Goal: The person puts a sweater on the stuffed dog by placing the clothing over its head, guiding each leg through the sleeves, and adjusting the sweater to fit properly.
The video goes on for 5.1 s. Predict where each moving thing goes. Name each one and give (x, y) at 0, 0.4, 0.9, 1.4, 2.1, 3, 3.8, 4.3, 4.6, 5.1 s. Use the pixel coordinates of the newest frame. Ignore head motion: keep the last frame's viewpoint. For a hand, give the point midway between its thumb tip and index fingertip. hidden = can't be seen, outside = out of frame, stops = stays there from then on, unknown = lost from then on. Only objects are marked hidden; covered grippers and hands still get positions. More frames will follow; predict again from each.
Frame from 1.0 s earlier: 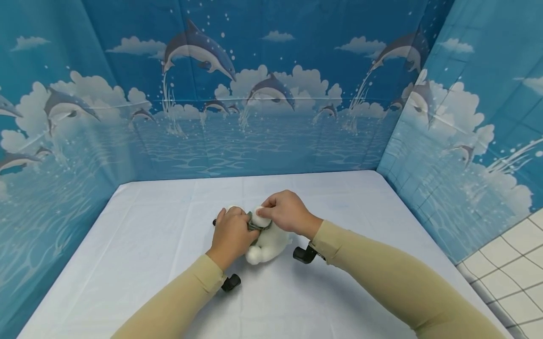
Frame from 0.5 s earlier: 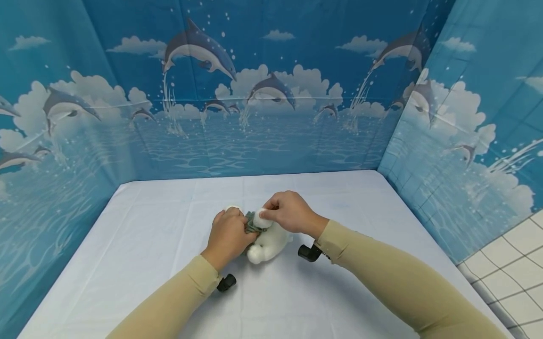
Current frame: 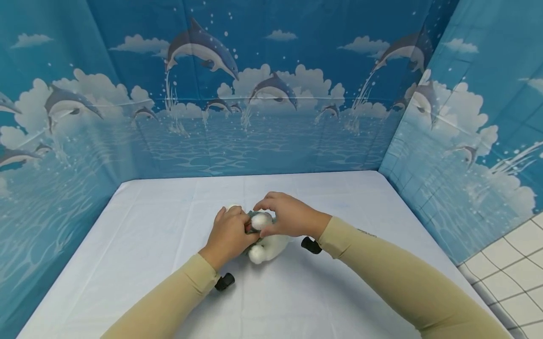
white stuffed dog: (265, 239) (263, 238) (265, 229) (269, 221) (271, 231) (270, 238) (272, 239) (272, 238) (273, 238) (268, 236)
small green sweater: (253, 224) (252, 227) (257, 218) (265, 209) (273, 221) (270, 223) (269, 225) (269, 223) (271, 223) (273, 226)
left hand: (262, 235) (261, 233) (254, 220) (245, 219) (269, 226) (278, 236) (283, 241) (277, 241) (287, 238) (276, 232)
right hand: (266, 224) (268, 223) (279, 209) (297, 207) (300, 244) (278, 219) (278, 228) (285, 223) stops

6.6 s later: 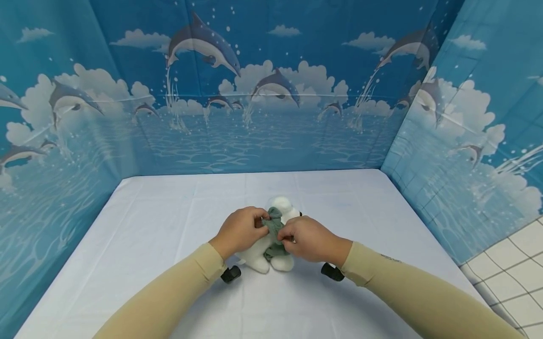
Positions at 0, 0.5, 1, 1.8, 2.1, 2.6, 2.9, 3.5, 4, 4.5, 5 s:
right hand: (288, 242) (289, 231) (289, 240) (288, 240) (289, 239) (284, 233) (282, 232) (280, 231) (281, 232) stops

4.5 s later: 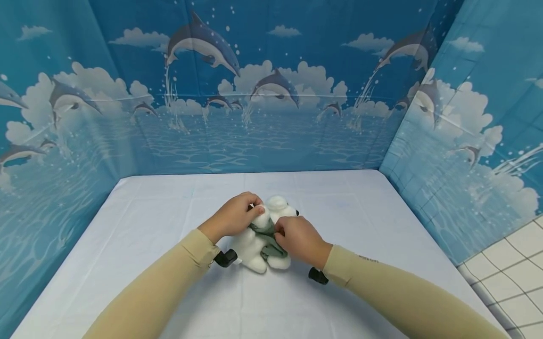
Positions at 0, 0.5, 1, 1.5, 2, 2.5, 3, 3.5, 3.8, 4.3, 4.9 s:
small green sweater: (269, 237) (268, 240) (268, 241) (269, 241) (267, 238) (266, 236) (266, 225) (271, 233) stops
left hand: (273, 211) (273, 219) (274, 217) (274, 216) (261, 234) (257, 234) (259, 231) (269, 230) (269, 222) (265, 227) (263, 228)
right hand: (283, 236) (281, 234) (284, 240) (275, 225) (276, 222) (278, 225) (281, 229) (278, 227) (279, 228) stops

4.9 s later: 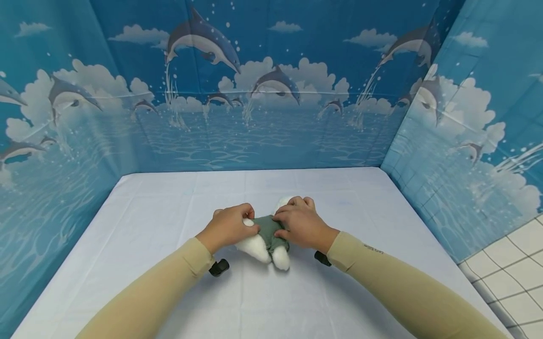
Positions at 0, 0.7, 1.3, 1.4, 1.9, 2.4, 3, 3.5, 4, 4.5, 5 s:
small green sweater: (270, 232) (270, 232) (271, 232) (272, 232) (271, 234) (271, 232) (271, 231) (270, 233) (262, 232) (260, 241) (266, 241)
left hand: (264, 225) (264, 222) (268, 225) (269, 227) (261, 232) (262, 231) (267, 225) (268, 225) (265, 216) (278, 205) (273, 200)
right hand: (281, 229) (282, 229) (284, 231) (283, 231) (283, 233) (285, 231) (286, 225) (306, 202) (302, 201) (296, 197) (290, 198)

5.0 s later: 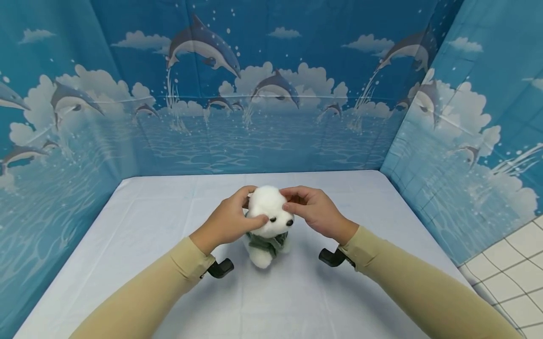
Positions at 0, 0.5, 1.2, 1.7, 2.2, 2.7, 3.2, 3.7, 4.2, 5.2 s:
left hand: (273, 203) (269, 198) (270, 203) (271, 209) (271, 208) (270, 206) (251, 202) (228, 204) (224, 213) unknown
right hand: (290, 201) (286, 199) (285, 206) (285, 210) (284, 210) (287, 210) (306, 203) (321, 202) (320, 210) unknown

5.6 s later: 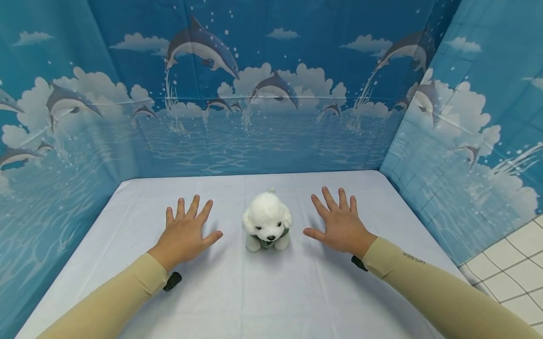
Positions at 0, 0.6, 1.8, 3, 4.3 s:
white stuffed dog: (267, 222) (267, 222) (261, 205) (262, 226) (258, 220)
small green sweater: (267, 244) (267, 244) (262, 215) (259, 218) (254, 221)

